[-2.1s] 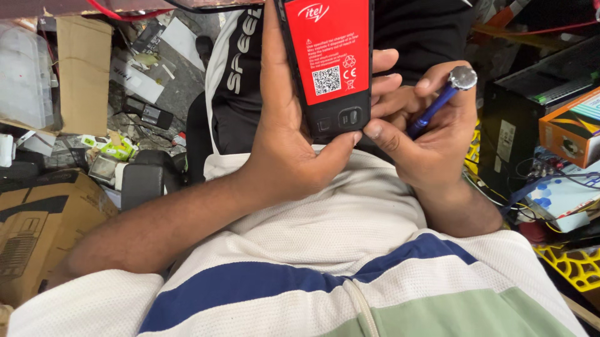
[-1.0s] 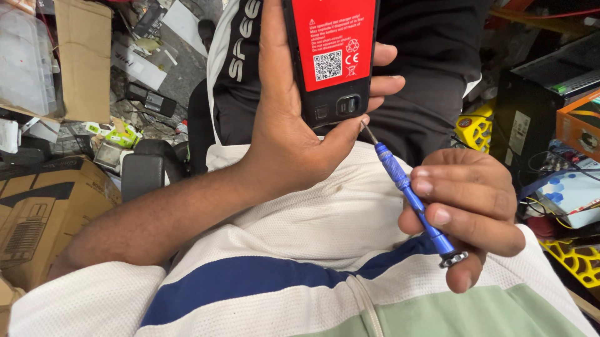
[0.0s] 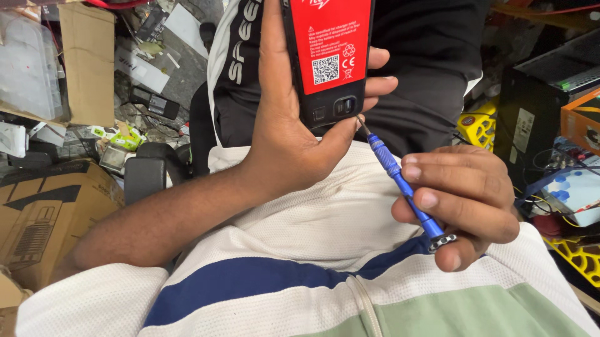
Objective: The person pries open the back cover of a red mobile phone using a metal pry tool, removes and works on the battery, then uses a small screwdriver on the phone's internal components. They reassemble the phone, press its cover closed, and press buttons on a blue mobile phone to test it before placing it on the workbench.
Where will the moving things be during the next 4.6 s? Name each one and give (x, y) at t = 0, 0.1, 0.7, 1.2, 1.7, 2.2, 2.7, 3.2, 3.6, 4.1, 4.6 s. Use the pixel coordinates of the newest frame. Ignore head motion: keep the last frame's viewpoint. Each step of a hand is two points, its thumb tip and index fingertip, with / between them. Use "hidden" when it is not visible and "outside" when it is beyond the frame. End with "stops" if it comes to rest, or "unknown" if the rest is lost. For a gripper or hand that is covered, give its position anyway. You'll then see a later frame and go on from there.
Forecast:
itel phone with red battery: (329, 42) (333, 45) (343, 51) (340, 51) (338, 48) (331, 40) (327, 43) (310, 36) (297, 27) (336, 8) (359, 3)
blue precision screwdriver: (403, 185) (402, 186) (403, 195) (399, 194) (392, 189) (393, 177) (391, 187) (398, 165) (389, 149) hidden hidden
left hand: (352, 112)/(279, 4) (357, 111)/outside (357, 122)/(288, 9) (354, 120)/(287, 6) (350, 116)/(288, 0) (345, 108)/outside (348, 120)/(290, 16) (350, 111)/(277, 15) (335, 100)/(267, 10) (287, 56)/outside (324, 62)/outside
right hand: (390, 204)/(442, 264) (387, 210)/(437, 263) (394, 240)/(419, 293) (405, 237)/(425, 261) (372, 218)/(389, 252) (372, 182)/(403, 214) (384, 217)/(372, 148) (393, 191)/(357, 139) (355, 141)/(338, 116) unknown

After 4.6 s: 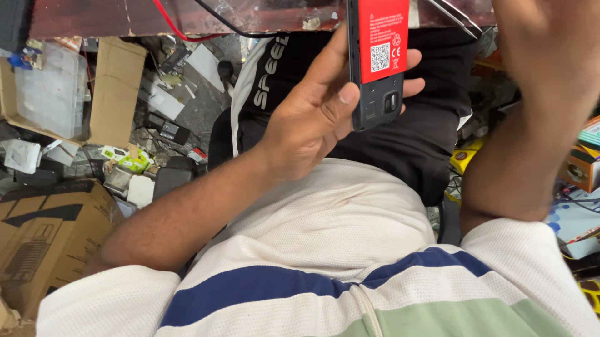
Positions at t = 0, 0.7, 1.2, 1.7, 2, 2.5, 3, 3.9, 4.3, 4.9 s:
itel phone with red battery: (379, 45) (352, 59) (356, 60) (351, 57) (352, 61) (351, 67) (348, 73) (339, 70) (333, 69) (326, 63)
blue precision screwdriver: hidden (464, 155) (456, 188) (443, 177) (473, 183) (532, 195) (478, 186) (427, 176) (421, 171) (413, 171)
left hand: (351, 87)/(363, 16) (356, 123)/(340, 27) (365, 120)/(340, 28) (370, 120)/(342, 30) (375, 146)/(345, 26) (365, 147)/(342, 36) (365, 145)/(336, 50) (358, 135)/(331, 51) (357, 135)/(330, 44) (355, 133)/(325, 48)
right hand: outside (397, 142)/(484, 139) (387, 140)/(450, 167) (382, 146)/(423, 174) (389, 149)/(432, 174) (493, 197)/(553, 172) (458, 204)/(462, 168) (400, 206)/(452, 220) (407, 193)/(442, 210) (382, 184)/(423, 188)

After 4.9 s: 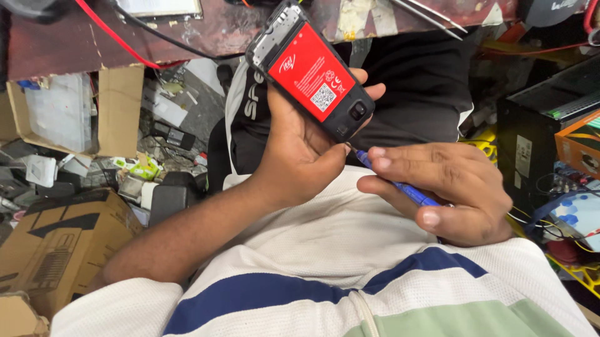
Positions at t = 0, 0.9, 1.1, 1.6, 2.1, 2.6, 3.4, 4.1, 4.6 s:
itel phone with red battery: (310, 73) (293, 88) (290, 85) (286, 81) (286, 75) (287, 74) (289, 76) (354, 152) (326, 95)
blue precision screwdriver: (398, 183) (407, 184) (402, 186) (412, 175) (409, 168) (409, 157) (503, 85) outside outside
left hand: (346, 140)/(307, 59) (334, 144)/(294, 73) (339, 143)/(300, 78) (319, 149)/(291, 66) (318, 130)/(284, 65) (319, 129)/(286, 69) (316, 128)/(292, 64) (349, 170)/(371, 144) (302, 148)/(293, 93)
right hand: (371, 195)/(405, 205) (336, 180)/(357, 166) (362, 206)/(340, 160) (339, 164)/(372, 166) (359, 153)/(422, 157) (364, 153)/(415, 145) (486, 89)/outside outside (318, 116)/(323, 83)

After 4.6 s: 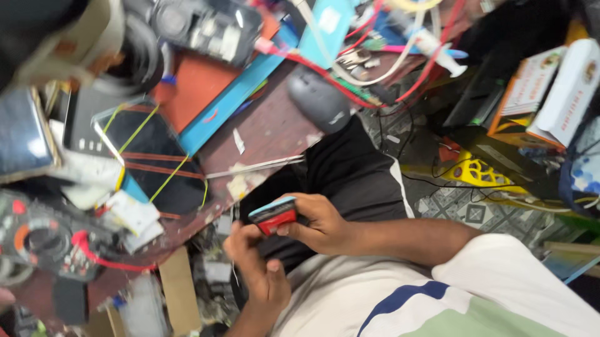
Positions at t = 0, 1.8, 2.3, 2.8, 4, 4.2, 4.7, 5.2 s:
itel phone with red battery: (274, 216) (497, 84) (443, 49) (446, 54) (262, 192) (276, 200) (318, 205) (260, 189)
light blue phone back cover: (328, 23) (328, 23) (328, 23) (328, 23) (328, 23) (328, 23) (331, 14) (301, 94)
left hand: (276, 261)/(255, 227) (413, 214)/(385, 205) (431, 185)/(402, 179) (414, 174)/(410, 180) (258, 197)/(261, 183) (275, 191)/(282, 187) (322, 203)/(324, 198) (257, 185)/(263, 176)
right hand: (277, 232)/(267, 211) (504, 113)/(492, 65) (493, 48)/(477, 28) (490, 51)/(473, 37) (272, 162)/(256, 124) (340, 37)/(353, 21) (350, 6)/outside (318, 84)/(316, 45)

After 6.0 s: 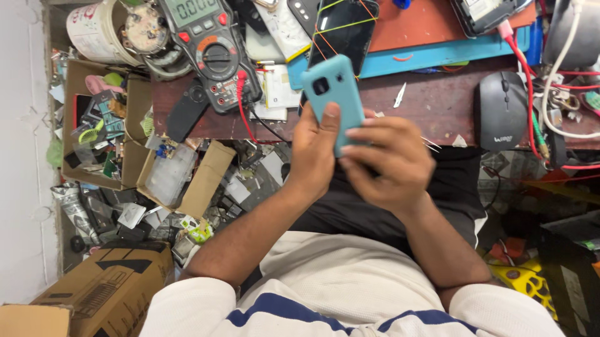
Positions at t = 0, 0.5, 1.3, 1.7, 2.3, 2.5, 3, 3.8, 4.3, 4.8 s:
itel phone with red battery: (333, 108) (387, 148) (384, 160) (342, 139) (352, 154) (345, 114) (360, 119) (356, 144) (363, 142) (370, 154)
light blue phone back cover: (337, 105) (397, 141) (393, 147) (355, 136) (361, 149) (351, 109) (368, 112) (365, 130) (375, 134) (389, 160)
left hand: (333, 105)/(347, 97) (385, 159)/(378, 134) (385, 166)/(375, 147) (327, 129)/(330, 120) (356, 146)/(350, 145) (307, 104)/(308, 101) (312, 117)/(320, 99) (359, 148)/(348, 140) (333, 148)/(324, 138) (348, 194)/(334, 176)
right hand: (347, 148)/(353, 140) (408, 149)/(397, 137) (397, 170)/(396, 150) (370, 157)/(367, 138) (367, 160)/(369, 145) (379, 143)/(378, 120) (394, 136)/(398, 125) (362, 155)/(375, 133) (387, 167)/(394, 136) (420, 169)/(390, 127)

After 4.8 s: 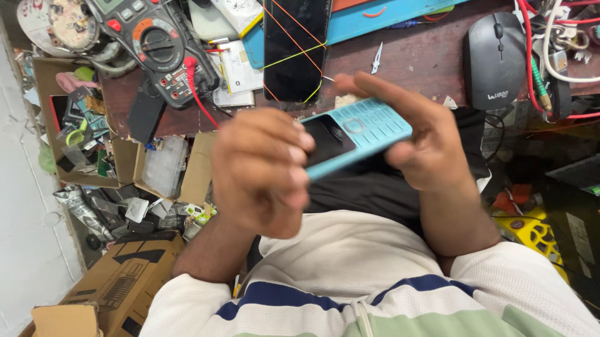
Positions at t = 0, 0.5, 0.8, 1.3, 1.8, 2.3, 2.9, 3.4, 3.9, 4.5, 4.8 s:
itel phone with red battery: (345, 139) (362, 174) (353, 188) (357, 185) (389, 213) (414, 233) (389, 211) (414, 207) (453, 227) (446, 252) (453, 200)
light blue phone back cover: (351, 159) (363, 179) (353, 188) (357, 182) (391, 210) (414, 230) (388, 208) (414, 207) (453, 227) (446, 254) (453, 200)
left hand: (321, 191)/(305, 170) (338, 190)/(326, 163) (344, 191)/(341, 183) (342, 185)/(337, 184) (374, 216)/(366, 202) (381, 228)/(396, 216) (411, 226)/(406, 209) (423, 218)/(406, 198) (443, 228)/(445, 221) (458, 258)/(457, 219) (447, 203)/(454, 188)
right hand: (403, 147)/(369, 101) (388, 177)/(384, 151) (367, 199)/(360, 180) (375, 192)/(377, 174) (422, 231)/(431, 207) (434, 256)/(440, 227) (406, 238)/(418, 205) (453, 205)/(455, 208) (472, 214)/(498, 206) (473, 240)/(477, 234) (505, 202)/(492, 180)

